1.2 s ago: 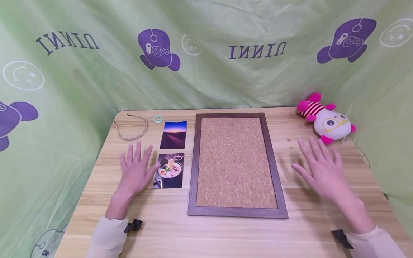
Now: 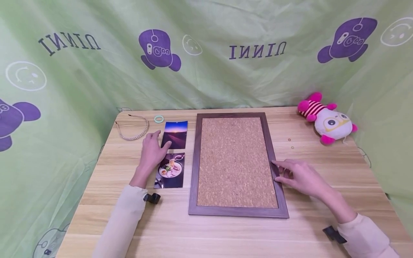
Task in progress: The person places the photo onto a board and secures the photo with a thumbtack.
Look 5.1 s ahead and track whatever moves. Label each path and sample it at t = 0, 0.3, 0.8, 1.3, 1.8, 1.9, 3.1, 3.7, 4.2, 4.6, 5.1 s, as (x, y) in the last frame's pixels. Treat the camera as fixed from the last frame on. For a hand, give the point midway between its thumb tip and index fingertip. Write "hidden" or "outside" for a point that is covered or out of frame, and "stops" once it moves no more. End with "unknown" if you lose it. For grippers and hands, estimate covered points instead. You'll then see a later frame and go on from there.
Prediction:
sunset landscape photo: (175, 135) (175, 135) (176, 136) (178, 137) (178, 132) (178, 130) (192, 124) (216, 136) (227, 139) stops
left hand: (163, 137) (163, 136) (166, 137) (165, 138) (164, 132) (163, 131) (178, 127) (204, 137) (215, 139) stops

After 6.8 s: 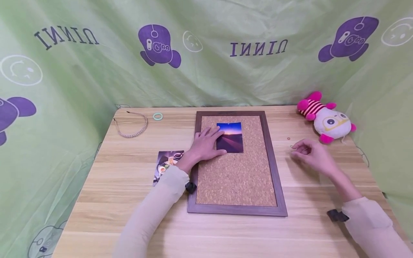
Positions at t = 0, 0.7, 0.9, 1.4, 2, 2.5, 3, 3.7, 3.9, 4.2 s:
green thumbtack: (292, 146) (291, 146) (289, 148) (279, 145) (260, 130) (244, 123) (232, 122) stops
right hand: (294, 154) (294, 148) (292, 149) (282, 147) (263, 131) (245, 123) (234, 121) stops

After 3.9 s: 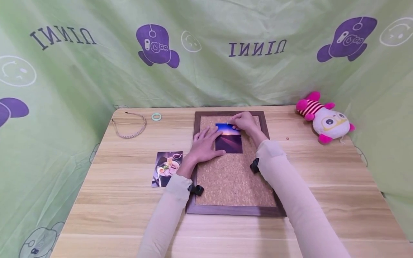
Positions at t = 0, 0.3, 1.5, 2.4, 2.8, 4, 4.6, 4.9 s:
left hand: (224, 141) (224, 141) (224, 141) (222, 141) (221, 136) (203, 146) (170, 161) (163, 165)
right hand: (230, 122) (230, 122) (230, 123) (232, 120) (235, 117) (252, 128) (275, 157) (279, 168)

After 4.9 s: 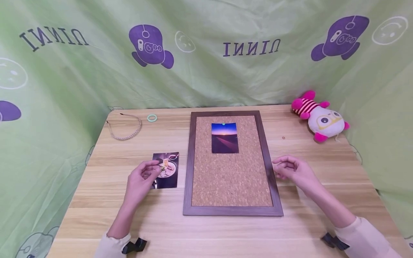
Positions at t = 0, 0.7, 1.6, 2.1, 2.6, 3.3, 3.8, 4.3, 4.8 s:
ramen bowl photo: (165, 170) (164, 170) (164, 172) (163, 163) (186, 171) (214, 173) (226, 176) stops
left hand: (159, 167) (156, 174) (149, 173) (148, 170) (170, 177) (199, 179) (212, 180) (215, 177) (214, 177)
right hand: (275, 168) (275, 186) stops

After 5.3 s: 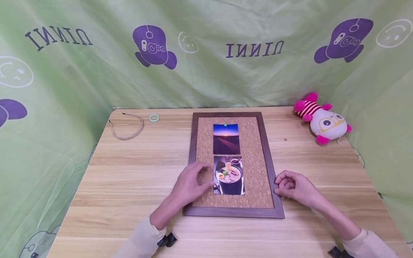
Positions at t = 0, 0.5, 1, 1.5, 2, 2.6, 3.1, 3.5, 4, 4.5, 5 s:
left hand: (213, 177) (220, 184) (221, 182) stops
right hand: (277, 190) (277, 190) (277, 190) (276, 187) (279, 173) (288, 144) (288, 139) (288, 140) (288, 140) (288, 141) (291, 141)

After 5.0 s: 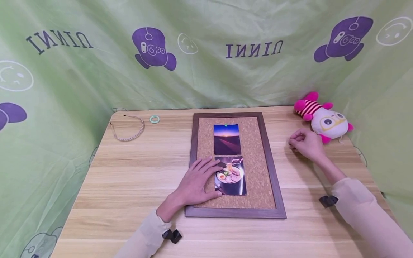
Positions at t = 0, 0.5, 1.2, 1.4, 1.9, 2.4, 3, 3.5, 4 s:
orange thumbtack: (288, 141) (285, 140) (263, 143) (256, 144) (238, 149) (230, 153) (228, 155) stops
right hand: (292, 141) (288, 141) (265, 145) (258, 146) (239, 151) (232, 152) (229, 156) stops

